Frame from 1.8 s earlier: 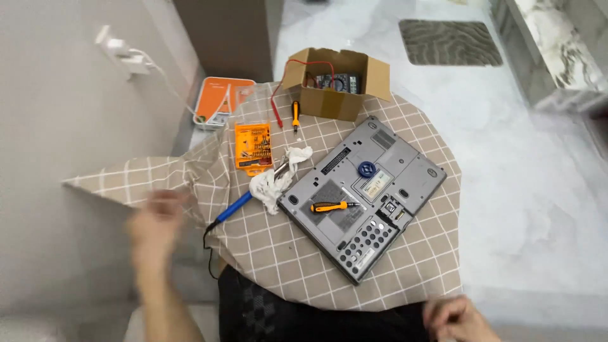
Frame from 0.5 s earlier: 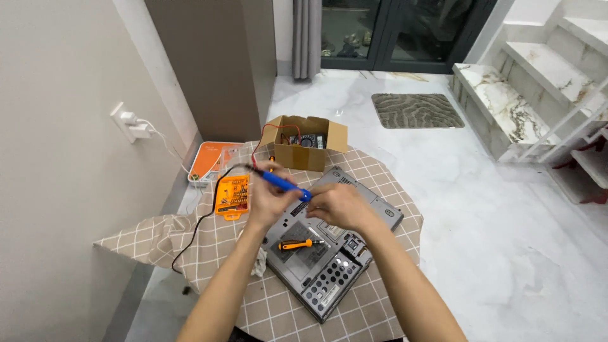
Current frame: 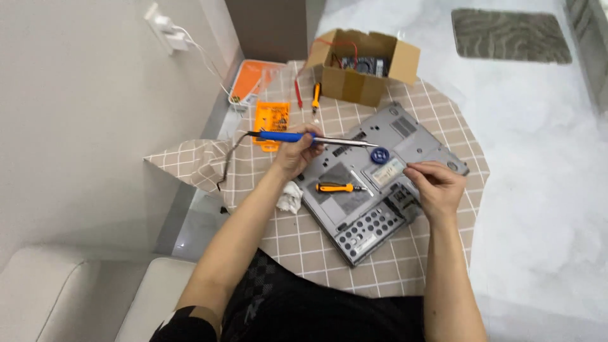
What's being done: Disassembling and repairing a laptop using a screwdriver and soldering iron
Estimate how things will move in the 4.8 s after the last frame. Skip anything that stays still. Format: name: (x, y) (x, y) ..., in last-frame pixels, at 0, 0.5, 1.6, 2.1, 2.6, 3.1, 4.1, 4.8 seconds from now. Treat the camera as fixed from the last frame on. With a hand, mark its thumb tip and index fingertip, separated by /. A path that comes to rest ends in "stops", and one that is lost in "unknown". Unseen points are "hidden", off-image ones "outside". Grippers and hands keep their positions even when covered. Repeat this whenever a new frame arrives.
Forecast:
blue soldering iron: (306, 139) (302, 144) (344, 153) (345, 154) (358, 153) (354, 158) (342, 134) (340, 137)
left hand: (313, 132)/(319, 133) (324, 135)/(330, 135) (371, 164)/(369, 165) (371, 164)/(371, 165) (383, 163)/(379, 166) (377, 172)/(376, 171) (359, 142)/(344, 158) (414, 204)/(418, 199)
right hand: (403, 171)/(411, 167) (396, 174)/(407, 171) (410, 191)/(407, 186) (408, 190)/(407, 186) (403, 196)/(401, 194) (401, 194)/(401, 190) (424, 186)/(426, 182) (417, 198)/(419, 193)

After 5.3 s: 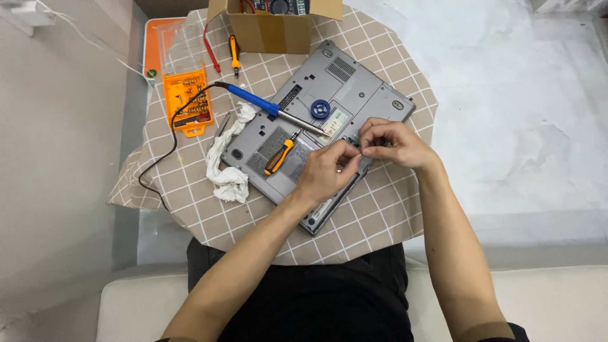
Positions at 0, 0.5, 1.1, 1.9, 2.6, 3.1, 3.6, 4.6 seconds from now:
left hand: (359, 157)/(357, 157) (351, 160)/(353, 157) (351, 162)/(349, 160) (348, 151)/(351, 144) (340, 147)/(345, 148) (344, 146)/(343, 144) (345, 147)/(347, 145) (348, 152)/(350, 146)
right hand: (363, 155)/(362, 151) (360, 157)/(360, 152) (358, 149)/(361, 151) (356, 148)/(358, 147) (360, 148)/(356, 134) (355, 151)/(353, 141) (355, 151)/(358, 144) (356, 151)/(358, 141)

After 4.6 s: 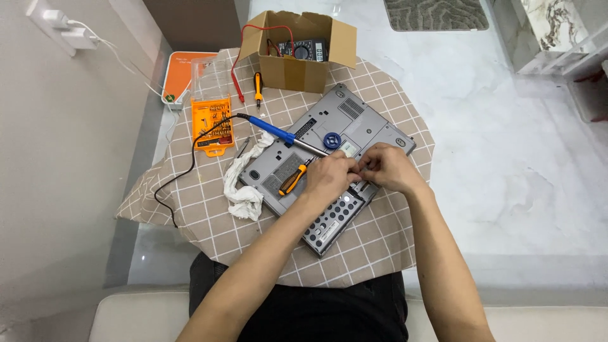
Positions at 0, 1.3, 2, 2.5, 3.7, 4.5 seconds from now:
blue soldering iron: (283, 136) (283, 136) (283, 136) (283, 136) (285, 145) (307, 139)
left hand: (354, 179)/(356, 173) (350, 181)/(354, 179) (351, 183)/(355, 182) (349, 195)/(353, 180) (286, 146)/(277, 138) (324, 142)/(309, 126)
right hand: (361, 179)/(363, 170) (366, 176)/(362, 170) (361, 192)/(363, 177) (360, 196)/(364, 176) (367, 193)/(369, 178) (357, 190)/(358, 180)

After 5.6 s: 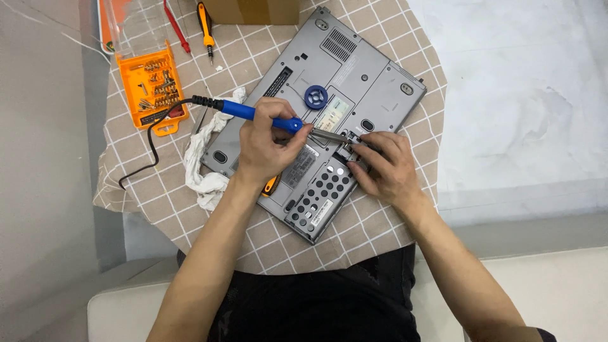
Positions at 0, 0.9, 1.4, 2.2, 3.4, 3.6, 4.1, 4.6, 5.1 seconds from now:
blue soldering iron: (283, 123) (304, 196) (305, 195) (303, 185) (167, 96) (176, 94) (193, 115) (187, 116) (187, 116)
orange and black screwdriver: (274, 182) (274, 182) (274, 182) (274, 182) (274, 182) (274, 182) (274, 182) (201, 180) (178, 193)
small blue solder spool: (315, 97) (315, 97) (315, 97) (315, 97) (315, 97) (315, 97) (317, 92) (352, 94) hidden
left hand: (306, 123)/(286, 115) (324, 190)/(328, 195) (326, 190)/(328, 196) (326, 182)/(328, 185) (167, 90)/(145, 80) (195, 95)/(173, 85) (232, 141)/(217, 120) (227, 192)/(220, 191) (231, 179)/(204, 163)
right hand: (350, 161)/(352, 148) (350, 159)/(355, 145) (351, 159)/(356, 147) (350, 160)/(354, 149) (349, 167)/(349, 155) (346, 155)/(349, 139) (302, 119)/(297, 91) (343, 100)/(346, 83) (346, 47)/(373, 51)

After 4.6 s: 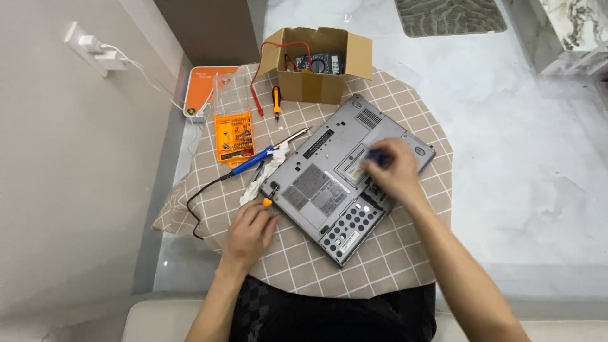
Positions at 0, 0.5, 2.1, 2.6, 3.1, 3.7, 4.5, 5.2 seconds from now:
gray laptop: (349, 178) (344, 180) (393, 212) (391, 225) (394, 207) (389, 180) (386, 232) (390, 209)
left hand: (279, 218)/(275, 217) (285, 207)/(262, 196) (283, 226)/(283, 198) (274, 239)/(290, 200) (273, 220)/(275, 181) (371, 294)/(378, 265) (374, 257)/(377, 256) (349, 200)/(321, 160)
right hand: (372, 159)/(374, 148) (375, 124)/(394, 129) (518, 212)/(504, 211) (503, 242)/(481, 230) (505, 235)/(480, 208) (502, 214)/(476, 194) (466, 225)/(462, 216) (522, 221)/(499, 215)

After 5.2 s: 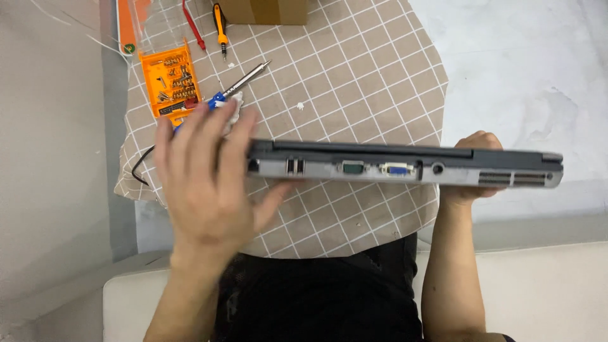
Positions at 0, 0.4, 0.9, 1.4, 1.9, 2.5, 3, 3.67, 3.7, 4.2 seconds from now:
gray laptop: (371, 163) (368, 114) (366, 112) (373, 140) (408, 149) (365, 162) (342, 169) (337, 167) stops
small blue solder spool: hidden hidden hidden hidden hidden hidden hidden (304, 169) (304, 169) (220, 119)
left hand: (306, 173)/(260, 120) (271, 90)/(259, 39) (415, 54)/(357, 41) (423, 94)/(357, 90) (332, 134)/(312, 116) (316, 192)/(316, 173) (310, 173)/(304, 173) (307, 175)/(300, 159) (307, 176)/(299, 158) (211, 122)/(209, 115)
right hand: (529, 166)/(503, 161) (508, 127)/(476, 122) (494, 122)/(468, 134) (518, 174)/(491, 165) (512, 5)/(560, 35) outside/(439, 42) (400, 89)/(397, 115) (308, 187)/(291, 151) (307, 189)/(290, 146) (356, 155)/(390, 116)

